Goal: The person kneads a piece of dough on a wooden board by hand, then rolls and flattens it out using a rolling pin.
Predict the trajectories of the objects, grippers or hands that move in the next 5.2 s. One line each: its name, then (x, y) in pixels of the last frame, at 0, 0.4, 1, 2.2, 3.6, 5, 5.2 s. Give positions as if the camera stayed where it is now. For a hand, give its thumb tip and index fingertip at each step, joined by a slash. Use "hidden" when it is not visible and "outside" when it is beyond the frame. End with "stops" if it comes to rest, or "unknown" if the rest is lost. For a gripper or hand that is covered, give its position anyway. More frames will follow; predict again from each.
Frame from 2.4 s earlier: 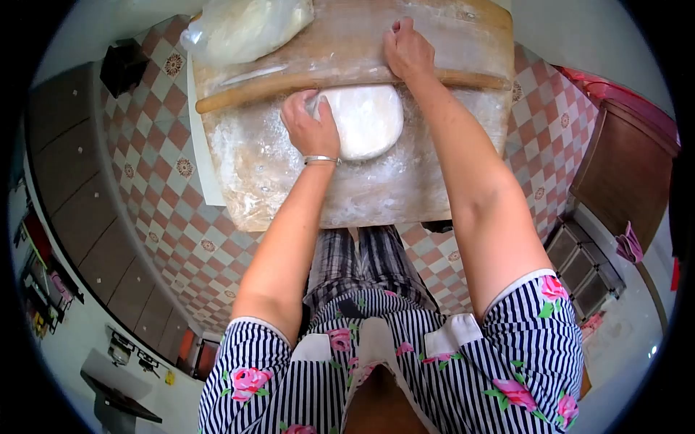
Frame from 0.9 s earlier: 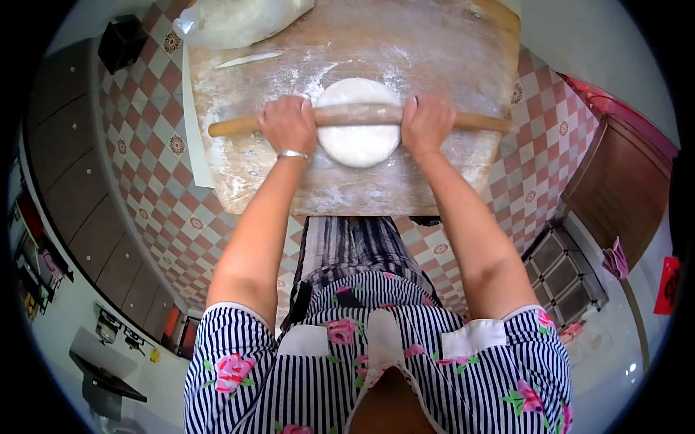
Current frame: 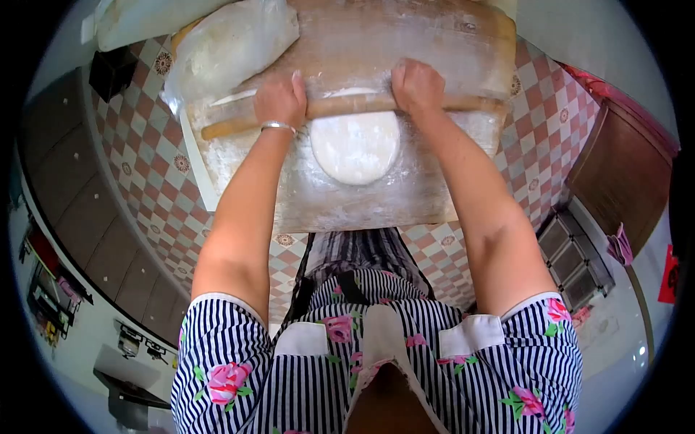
long wooden rolling pin: (354, 104) (356, 106) (370, 165) (362, 120) (371, 175) (368, 117) (367, 110)
left hand: (298, 75)/(289, 87) (324, 124)/(307, 126) (312, 167)/(306, 163) (291, 110)/(287, 118) (303, 178)/(293, 169) (298, 110)/(296, 117) (294, 99)/(289, 109)
right hand: (399, 69)/(403, 71) (387, 88)/(399, 83) (404, 151)/(411, 144) (392, 100)/(398, 104) (400, 177)/(405, 159) (388, 96)/(404, 100) (388, 88)/(402, 93)

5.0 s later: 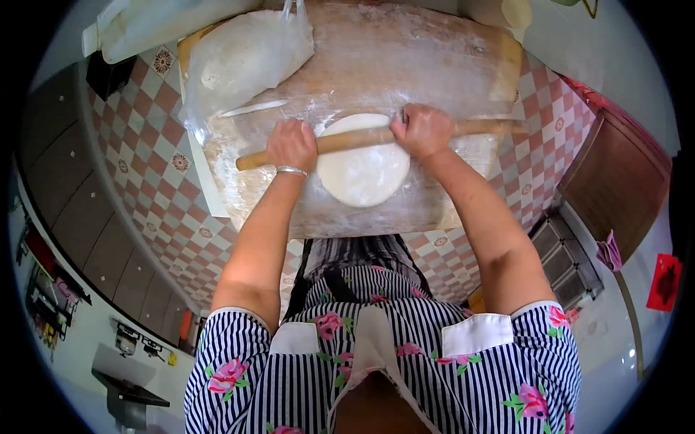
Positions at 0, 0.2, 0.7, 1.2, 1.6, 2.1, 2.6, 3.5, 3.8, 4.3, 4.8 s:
long wooden rolling pin: (376, 136) (374, 128) (370, 108) (378, 183) (377, 167) (376, 144) (377, 142) (371, 103) (377, 144) (381, 172) (377, 145)
left hand: (308, 125)/(304, 132) (303, 114)/(298, 123) (308, 117)/(301, 120) (333, 198)/(322, 194) (313, 166)/(310, 162) (313, 132)/(305, 140) (317, 136)/(313, 142) (328, 128)/(318, 127) (335, 152)/(320, 153) (311, 172)/(308, 170) (307, 131)/(302, 137)
right hand: (395, 116)/(410, 120) (396, 109)/(409, 113) (404, 77)/(412, 81) (406, 191)/(407, 176) (406, 156)/(410, 152) (399, 119)/(406, 119) (406, 125)/(410, 124) (408, 68)/(412, 66) (413, 151)/(411, 138) (412, 164)/(418, 156) (407, 116)/(411, 115)

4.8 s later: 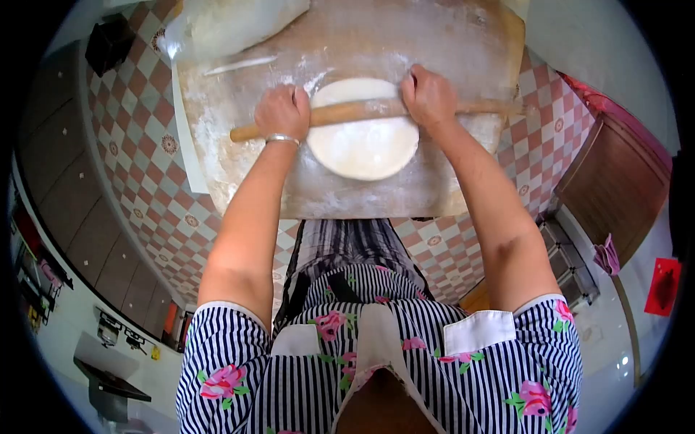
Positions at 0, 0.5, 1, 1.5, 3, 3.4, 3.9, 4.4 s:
long wooden rolling pin: (376, 109) (375, 104) (380, 85) (381, 77) (378, 121) (377, 96) (378, 90) (385, 69)
round white dough: (363, 129) (363, 129) (363, 129) (360, 112) stops
left hand: (300, 91)/(294, 98) (318, 88)/(315, 88) (322, 59)/(313, 69) (323, 97)/(306, 98) (318, 107)/(304, 86) (322, 74)/(312, 53) (330, 78)/(326, 51) (335, 46)/(329, 23)
right hand: (409, 79)/(413, 80) (408, 84)/(413, 85) (411, 58)/(415, 64) (402, 52)/(413, 51) (420, 99)/(423, 98) (414, 69)/(417, 72) (406, 81)/(410, 62) (410, 48)/(414, 30)

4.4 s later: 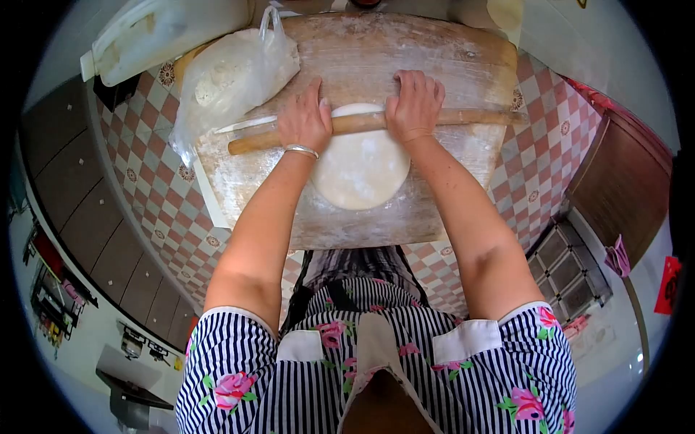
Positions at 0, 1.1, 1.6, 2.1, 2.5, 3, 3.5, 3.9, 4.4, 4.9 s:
long wooden rolling pin: (372, 122) (376, 196) (369, 160) (365, 156) (359, 139) (357, 134) (355, 120) (350, 108) (361, 140) (375, 195)
round white dough: (359, 156) (359, 156) (359, 156) (359, 156) (359, 156) (359, 156) (359, 156) (359, 156) (354, 138) (358, 157)
left hand: (325, 103)/(317, 80) (307, 208)/(300, 204) (295, 152)/(293, 156) (301, 154)/(299, 151) (292, 127)/(290, 129) (297, 136)/(295, 133) (294, 117)/(292, 120) (285, 96)/(282, 98) (314, 150)/(302, 151) (303, 203)/(297, 196)
right hand: (395, 96)/(399, 77) (402, 198)/(404, 184) (401, 129)/(405, 125) (393, 135)/(391, 122) (380, 108)/(383, 96) (382, 115)/(382, 98) (377, 92)/(378, 83) (375, 64)/(380, 54) (385, 142)/(386, 123) (407, 186)/(413, 168)

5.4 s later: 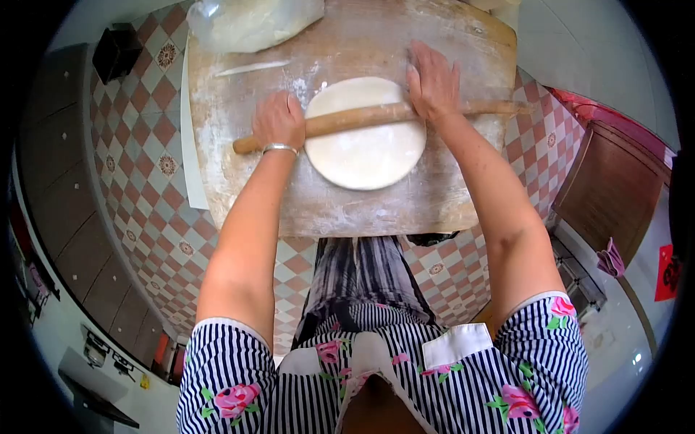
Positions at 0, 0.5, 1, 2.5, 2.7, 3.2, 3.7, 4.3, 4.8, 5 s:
long wooden rolling pin: (380, 113) (375, 107) (372, 89) (373, 100) (381, 157) (370, 116) (368, 106) (365, 76) (348, 68) (351, 73)
round white dough: (365, 133) (365, 133) (365, 133) (361, 118) (359, 131) (359, 131) (359, 131) (359, 131) (359, 131) (357, 122)
left hand: (292, 98)/(290, 103) (294, 106)/(292, 109) (299, 76)/(290, 76) (321, 125)/(307, 134) (321, 187)/(311, 182) (291, 112)/(278, 88) (272, 109)/(252, 89) (262, 86)/(241, 62) (254, 69)/(233, 51) (304, 121)/(282, 111)
right hand: (412, 72)/(416, 45) (408, 85)/(405, 61) (393, 65)/(396, 37) (413, 110)/(413, 92) (414, 163)/(410, 145) (404, 86)/(408, 55) (405, 82)/(416, 53) (385, 47)/(387, 15) (383, 15)/outside (383, 26)/(398, 5)

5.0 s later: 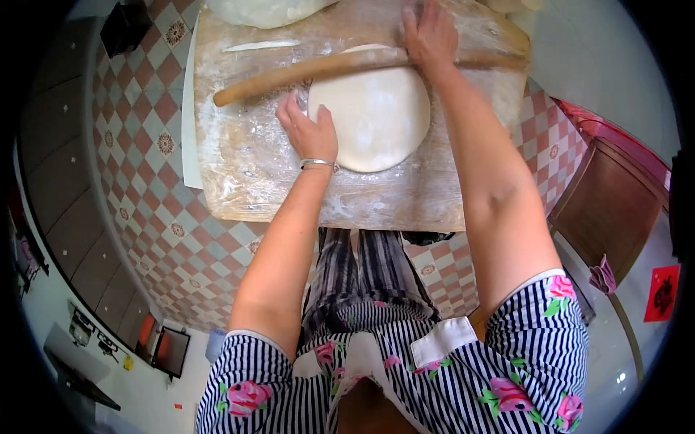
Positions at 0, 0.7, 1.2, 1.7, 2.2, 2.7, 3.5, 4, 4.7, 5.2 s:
long wooden rolling pin: (369, 60) (388, 155) (390, 104) (389, 88) (391, 70) (393, 56) (391, 136) (404, 103) (396, 78) (395, 56)
round white dough: (368, 111) (372, 125) (372, 125) (372, 125) (372, 125) (373, 116) (382, 127) stops
left hand: (316, 104)/(294, 91) (313, 163)/(301, 140) (308, 80)/(305, 84) (313, 71)/(311, 76) (319, 43)/(311, 51) (329, 88)/(312, 87) (312, 130)/(309, 106) (320, 65)/(315, 44) (340, 40)/(330, 49) (351, 64)/(343, 55)
right hand: (407, 16)/outside (430, 156)/(444, 136) (426, 65)/(447, 39) (423, 76)/(426, 48) (427, 47)/(431, 26) (433, 17)/(447, 6) (433, 127)/(444, 102) (444, 71)/(457, 47) (438, 64)/(444, 39) (452, 27)/(471, 14)

